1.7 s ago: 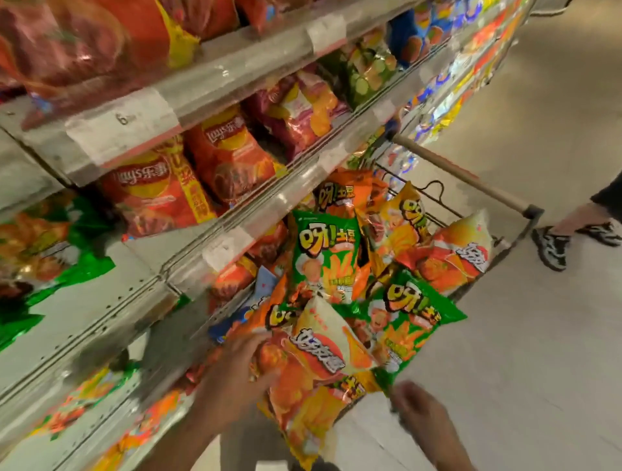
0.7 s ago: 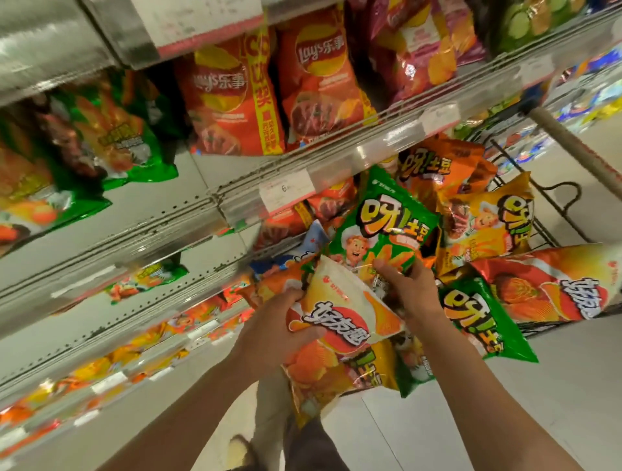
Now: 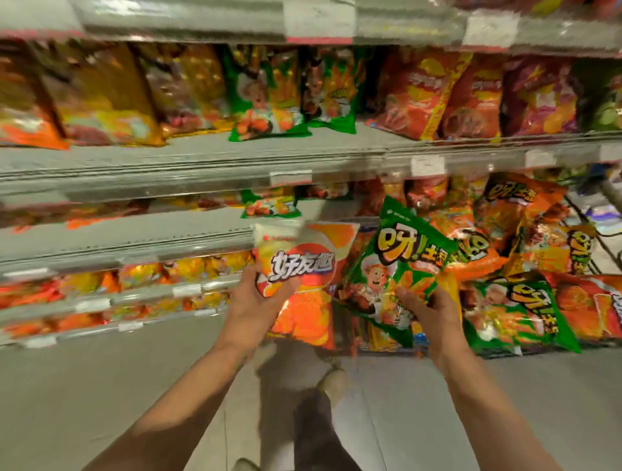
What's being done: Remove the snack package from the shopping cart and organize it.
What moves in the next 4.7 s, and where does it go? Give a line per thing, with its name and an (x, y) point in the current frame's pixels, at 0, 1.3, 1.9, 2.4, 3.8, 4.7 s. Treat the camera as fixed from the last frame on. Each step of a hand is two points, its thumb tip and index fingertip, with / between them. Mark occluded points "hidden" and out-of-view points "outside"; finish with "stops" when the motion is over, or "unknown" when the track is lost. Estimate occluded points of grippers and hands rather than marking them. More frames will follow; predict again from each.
red and white chip bag: (303, 282) outside outside outside outside hidden
green potato stick bag: (397, 272) (52, 307) outside outside (71, 246) (337, 204)
left hand: (291, 284)/(273, 273) outside outside outside outside (300, 245)/(289, 216)
right hand: (393, 291)/(399, 290) (26, 323)/(26, 301) outside outside (37, 255)/(49, 249) (346, 204)/(347, 199)

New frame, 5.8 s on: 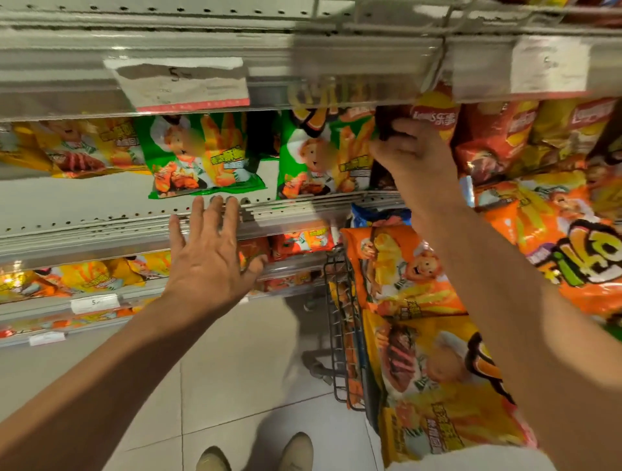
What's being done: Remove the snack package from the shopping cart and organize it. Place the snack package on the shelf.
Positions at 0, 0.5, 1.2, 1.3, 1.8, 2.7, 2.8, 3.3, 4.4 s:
left hand: (268, 248)/(235, 189) (541, 280)/(485, 225) outside outside outside outside unknown
right hand: (377, 148)/(394, 129) outside outside outside outside outside unknown

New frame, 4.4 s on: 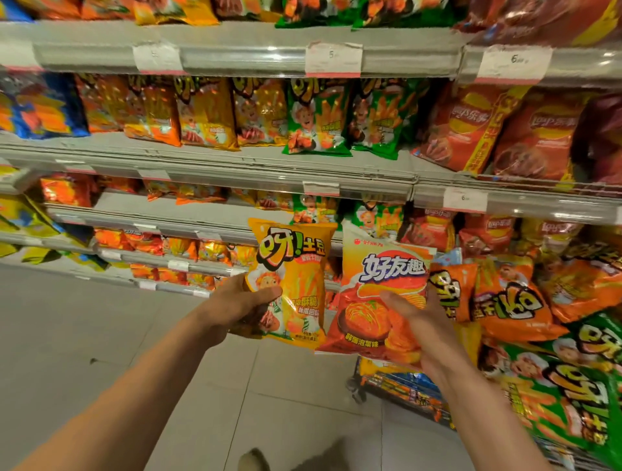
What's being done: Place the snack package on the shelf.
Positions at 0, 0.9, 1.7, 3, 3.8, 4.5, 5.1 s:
yellow potato stick bag: (289, 282) (228, 232) (262, 208) (265, 205) (269, 212) stops
red and white chip bag: (379, 296) (271, 252) (289, 222) (285, 227) (164, 205) (82, 183) (90, 186)
left hand: (280, 287)/(281, 286) (222, 236)/(224, 236) (259, 203)/(261, 201) (261, 210)/(257, 200) (152, 220)/(157, 207) (84, 217)/(83, 204) (86, 213)/(85, 206)
right hand: (380, 290)/(399, 271) (270, 247)/(300, 245) (289, 223)/(312, 215) (289, 234)/(311, 222) (167, 210)/(190, 202) (101, 173)/(112, 183) (103, 194)/(113, 186)

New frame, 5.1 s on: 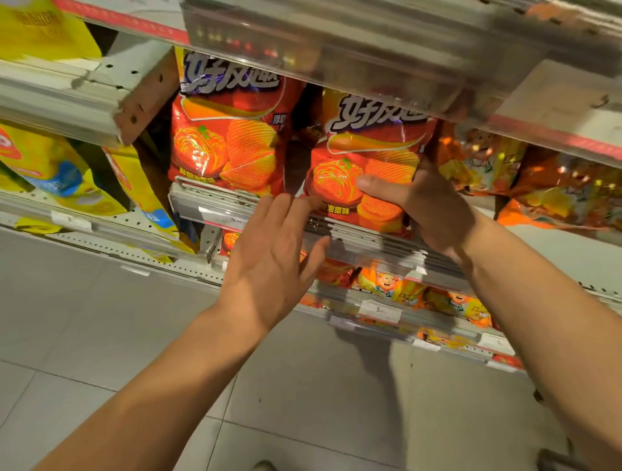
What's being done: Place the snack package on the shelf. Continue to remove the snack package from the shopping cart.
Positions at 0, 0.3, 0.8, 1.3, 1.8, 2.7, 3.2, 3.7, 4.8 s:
red and white chip bag: (369, 160) (375, 162) (400, 182) stops
left hand: (323, 236)/(309, 207) (296, 209)/(258, 153) (418, 279)/(385, 204) outside outside outside outside unknown
right hand: (358, 180)/(361, 154) (371, 176)/(380, 151) (488, 247)/(521, 212) unknown

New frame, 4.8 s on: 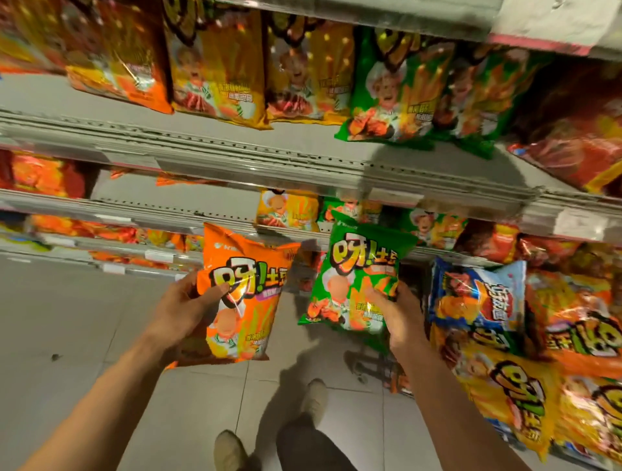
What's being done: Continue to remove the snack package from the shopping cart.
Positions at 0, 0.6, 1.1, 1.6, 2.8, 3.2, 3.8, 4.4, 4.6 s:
orange potato stick bag: (238, 296) (227, 289) (171, 289) (129, 273) hidden (117, 179) hidden hidden hidden
green potato stick bag: (358, 280) (338, 272) (284, 287) (219, 283) (193, 207) (198, 210) (316, 240) (367, 209) (366, 208)
left hand: (227, 284)/(218, 299) (214, 273)/(212, 287) (130, 273)/(144, 270) (84, 257)/(97, 254) unknown
right hand: (365, 289)/(370, 279) (345, 284)/(350, 272) (276, 295)/(290, 284) (200, 286)/(227, 272) (187, 218)/(197, 205) (197, 224)/(208, 214) (313, 256)/(325, 244) (383, 209)/(395, 195) (378, 205)/(390, 189)

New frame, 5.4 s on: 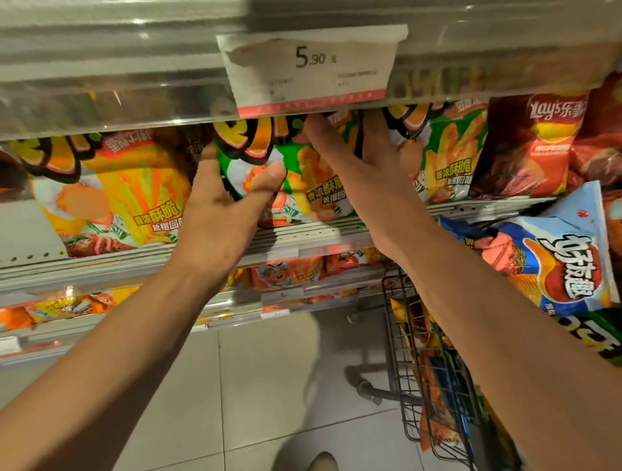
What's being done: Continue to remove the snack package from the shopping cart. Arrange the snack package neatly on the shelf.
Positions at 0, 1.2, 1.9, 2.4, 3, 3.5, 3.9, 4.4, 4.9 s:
blue chip bag: (539, 260) (539, 260) (539, 260) (530, 256) (468, 287) (560, 279) outside outside hidden
yellow potato stick bag: outside outside outside outside (602, 439) outside outside hidden hidden
left hand: (278, 167)/(255, 143) (357, 356)/(307, 243) outside outside (539, 287)/(506, 245) outside outside unknown
right hand: (315, 135)/(333, 106) (474, 362)/(522, 296) outside outside outside outside unknown

